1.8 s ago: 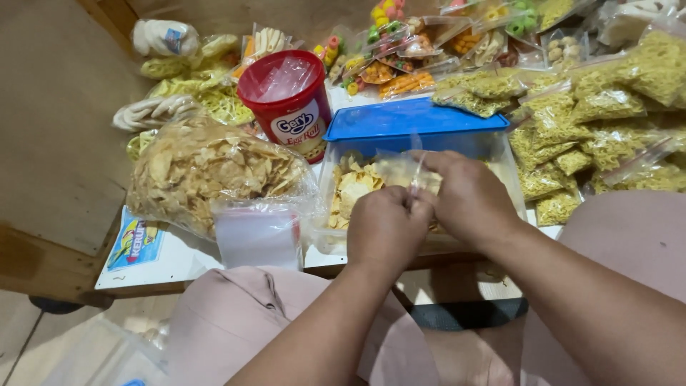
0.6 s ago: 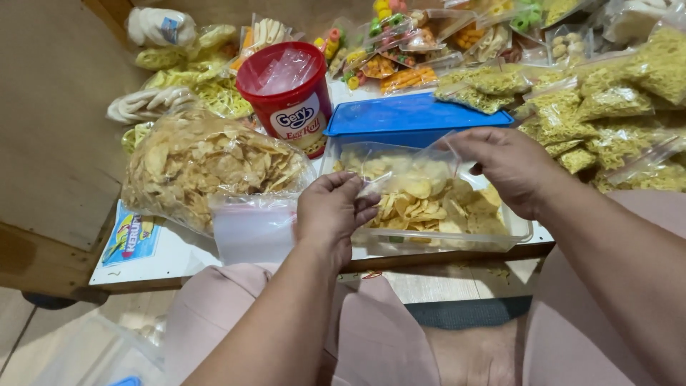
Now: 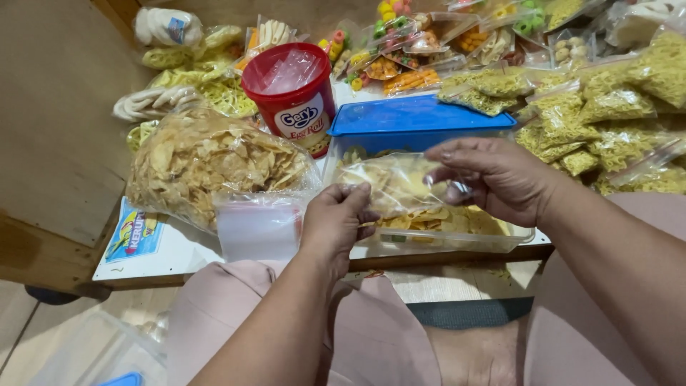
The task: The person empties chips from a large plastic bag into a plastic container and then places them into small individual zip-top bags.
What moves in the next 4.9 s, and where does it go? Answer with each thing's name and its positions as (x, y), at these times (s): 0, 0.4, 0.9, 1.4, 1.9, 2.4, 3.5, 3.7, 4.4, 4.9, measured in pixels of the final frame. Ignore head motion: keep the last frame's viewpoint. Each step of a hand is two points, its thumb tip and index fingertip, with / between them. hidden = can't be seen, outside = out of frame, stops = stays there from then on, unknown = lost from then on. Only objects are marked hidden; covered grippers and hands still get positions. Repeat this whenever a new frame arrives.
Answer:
small clear zip-top bag: (399, 184) (387, 180) (384, 238) (371, 274) (345, 210) (348, 219) (377, 197) (381, 197) (368, 218) (332, 191)
round pale chip: hidden hidden hidden hidden hidden hidden hidden (416, 150) (373, 173) (338, 203)
left hand: (367, 186)/(364, 195) (354, 175)/(357, 195) (371, 146)/(414, 197) (394, 208)/(426, 204) (357, 169)/(338, 149) (371, 199)/(339, 171) (390, 210)/(358, 156) (390, 209)/(359, 157) (389, 180)/(362, 151) (326, 141)/(325, 143)
right hand: (441, 156)/(432, 154) (439, 160)/(442, 165) (428, 206)/(431, 201) (410, 227)/(419, 227) (456, 163)/(453, 161) (439, 200)/(437, 188) (420, 208)/(424, 205) (431, 154)/(435, 141) (439, 148)/(427, 138) (402, 180)/(398, 173)

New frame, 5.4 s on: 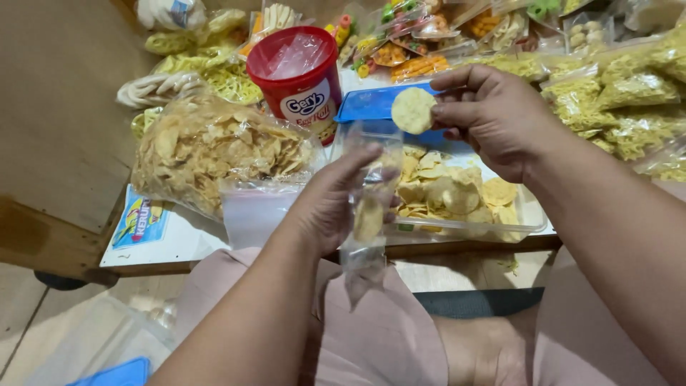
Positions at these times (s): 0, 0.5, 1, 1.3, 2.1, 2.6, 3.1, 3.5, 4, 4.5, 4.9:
small clear zip-top bag: (369, 209) (391, 176) (362, 204) (369, 197) (373, 215) (354, 195) (362, 207) (370, 210) (388, 233) (393, 216) (371, 195)
round pale chip: (414, 110) (397, 155) (365, 193) (370, 178) hidden hidden hidden hidden hidden hidden hidden
round pale chip: hidden hidden (462, 192) (457, 182) (380, 190) hidden hidden hidden hidden hidden hidden
round pale chip: hidden hidden hidden hidden hidden hidden (441, 172) (442, 169) (409, 134) (400, 182) hidden
left hand: (383, 149)/(367, 129) (418, 178)/(385, 117) (377, 154)/(343, 135) (382, 137)/(365, 140) (391, 154)/(412, 161) (357, 143)/(341, 140) (347, 141)/(357, 153) (363, 144)/(371, 159) (401, 167)/(416, 178) (409, 168)/(400, 156) (386, 151)/(348, 126)
right hand: (434, 112)/(433, 86) (411, 151)/(411, 135) (469, 169)/(466, 157) (455, 196)/(463, 181) (403, 148)/(400, 144) (447, 187)/(449, 157) (445, 155)/(448, 145) (448, 175)/(446, 146) (423, 129)/(421, 113) (421, 142)/(413, 127) (449, 180)/(441, 157)

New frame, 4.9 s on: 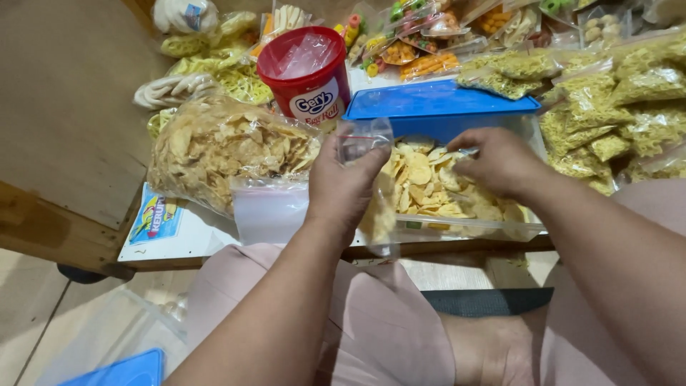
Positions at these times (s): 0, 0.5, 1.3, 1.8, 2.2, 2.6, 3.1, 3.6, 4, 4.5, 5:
small clear zip-top bag: (375, 193) (366, 200) (371, 213) (376, 216) (378, 217) (385, 214) (397, 207) (393, 206) (392, 215) (389, 223) (395, 227)
round pale chip: hidden hidden hidden hidden hidden (426, 127) (401, 161) (395, 188) hidden hidden hidden
left hand: (389, 150)/(353, 126) (376, 160)/(344, 139) (383, 173)/(354, 151) (396, 181)/(361, 153) (401, 186)/(371, 154) (406, 192)/(376, 144) (422, 182)/(396, 133) (400, 156)/(381, 147) (405, 163)/(390, 162) (411, 174)/(383, 165) (429, 183)/(405, 159)
right hand: (455, 179)/(447, 156) (437, 192)/(447, 179) (428, 198)/(418, 185) (427, 190)/(423, 180) (456, 176)/(441, 164) (433, 124)/(443, 108) (415, 154)/(406, 141) (524, 166)/(484, 146) (487, 187)/(473, 164) (462, 148)/(468, 133) (460, 127)/(453, 129)

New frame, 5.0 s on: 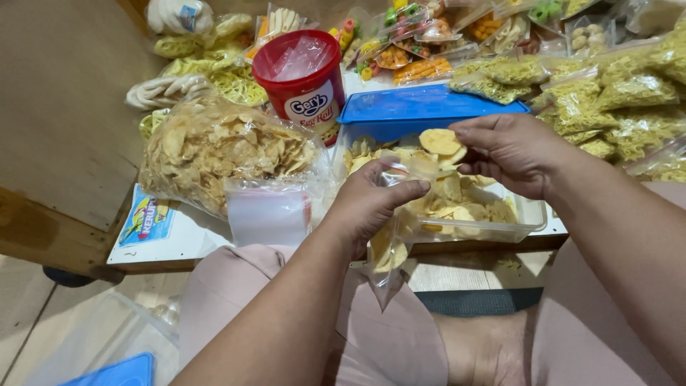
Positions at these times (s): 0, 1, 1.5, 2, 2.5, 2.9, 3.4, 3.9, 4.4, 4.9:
small clear zip-top bag: (392, 229) (376, 209) (373, 229) (387, 233) (414, 171) (417, 188) (361, 165) (384, 205) (393, 222) (391, 214)
round yellow chips: (442, 144) (383, 210) (382, 228) (398, 242) hidden hidden hidden hidden hidden hidden
round pale chip: hidden hidden (419, 170) (396, 185) (418, 156) (406, 161) (335, 143) hidden hidden hidden
round pale chip: hidden hidden hidden hidden hidden hidden hidden (427, 135) (410, 154) (417, 187)
left hand: (427, 186)/(402, 162) (364, 148)/(353, 155) (359, 152)/(376, 167) (396, 167)/(415, 164) (393, 158)/(394, 151) (416, 162)/(411, 153) (365, 149)/(356, 143) (396, 175)/(379, 161) (416, 179)/(398, 171) (374, 144)/(400, 160)
right hand: (456, 131)/(449, 133) (462, 151)/(459, 138) (431, 183)/(435, 169) (411, 165)/(403, 162) (424, 138)/(421, 125) (431, 117)/(422, 100) (444, 185)/(446, 170) (443, 151)/(435, 143) (425, 160)/(420, 140) (410, 175)/(405, 167)

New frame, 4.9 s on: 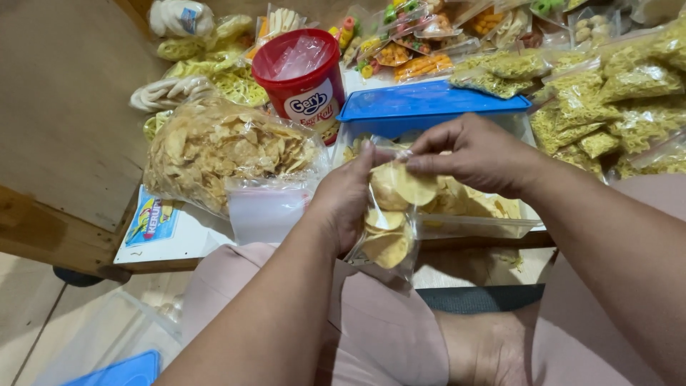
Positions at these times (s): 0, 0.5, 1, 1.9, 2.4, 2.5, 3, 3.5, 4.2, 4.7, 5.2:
small clear zip-top bag: (390, 212) (399, 142) (397, 149) (379, 181) (381, 188) (383, 188) (383, 192) (395, 195) (405, 190) (411, 187) (370, 175)
round pale chip: (416, 184) (424, 139) (417, 134) hidden hidden hidden hidden hidden hidden hidden hidden
round pale chip: hidden hidden hidden hidden hidden hidden hidden (418, 127) (427, 171) (421, 170) hidden
left hand: (372, 142)/(399, 158) (369, 147)/(368, 146) (371, 151)/(368, 152) (363, 157)/(358, 153) (395, 176)/(370, 164) (396, 177)/(371, 165) (399, 177)/(374, 167) (412, 188)/(387, 166) (408, 166)/(397, 163) (424, 181)/(404, 167) (383, 162)/(367, 154)
right hand: (408, 173)/(404, 165) (439, 108)/(446, 123) (440, 121)/(434, 117) (457, 176)/(454, 161) (445, 166)/(446, 163) (444, 152)/(445, 152) (437, 178)/(437, 179) (436, 119)/(435, 109) (428, 142)/(416, 136) (426, 114)/(411, 109) (429, 187)/(427, 173)

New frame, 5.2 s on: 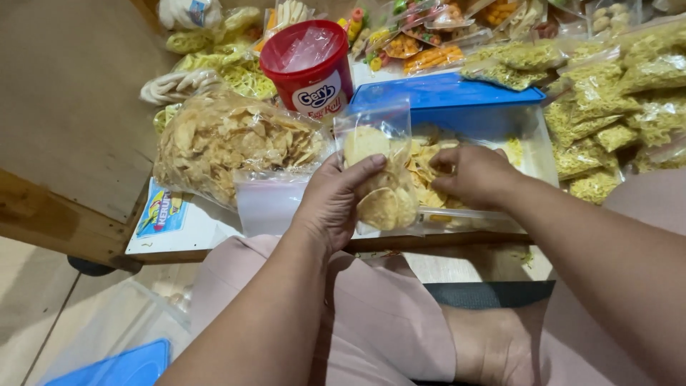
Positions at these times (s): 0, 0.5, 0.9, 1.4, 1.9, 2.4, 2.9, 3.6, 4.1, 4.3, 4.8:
small clear zip-top bag: (377, 169) (379, 179) (395, 180) (407, 180) (420, 147) (411, 143) (402, 159) (412, 171) (412, 172) (414, 171) (404, 162)
round pale chip: hidden (452, 158) (430, 115) (425, 156) hidden hidden hidden hidden hidden hidden hidden
left hand: (390, 156)/(374, 148) (396, 173)/(368, 159) (411, 185)/(385, 158) (398, 148)/(389, 154) (398, 178)/(366, 141) (381, 112)/(381, 111) (379, 118)/(376, 130) (380, 120)/(378, 122) (411, 123)/(400, 124) (413, 123)/(403, 125) (377, 110)/(379, 118)
right hand: (436, 183)/(435, 169) (460, 150)/(448, 142) (440, 107)/(444, 93) (430, 131)/(425, 120) (435, 107)/(431, 98) (441, 92)/(439, 58) (423, 121)/(420, 127) (430, 110)/(430, 113) (419, 114)/(418, 116) (416, 124)/(417, 122) (415, 135)/(418, 140)

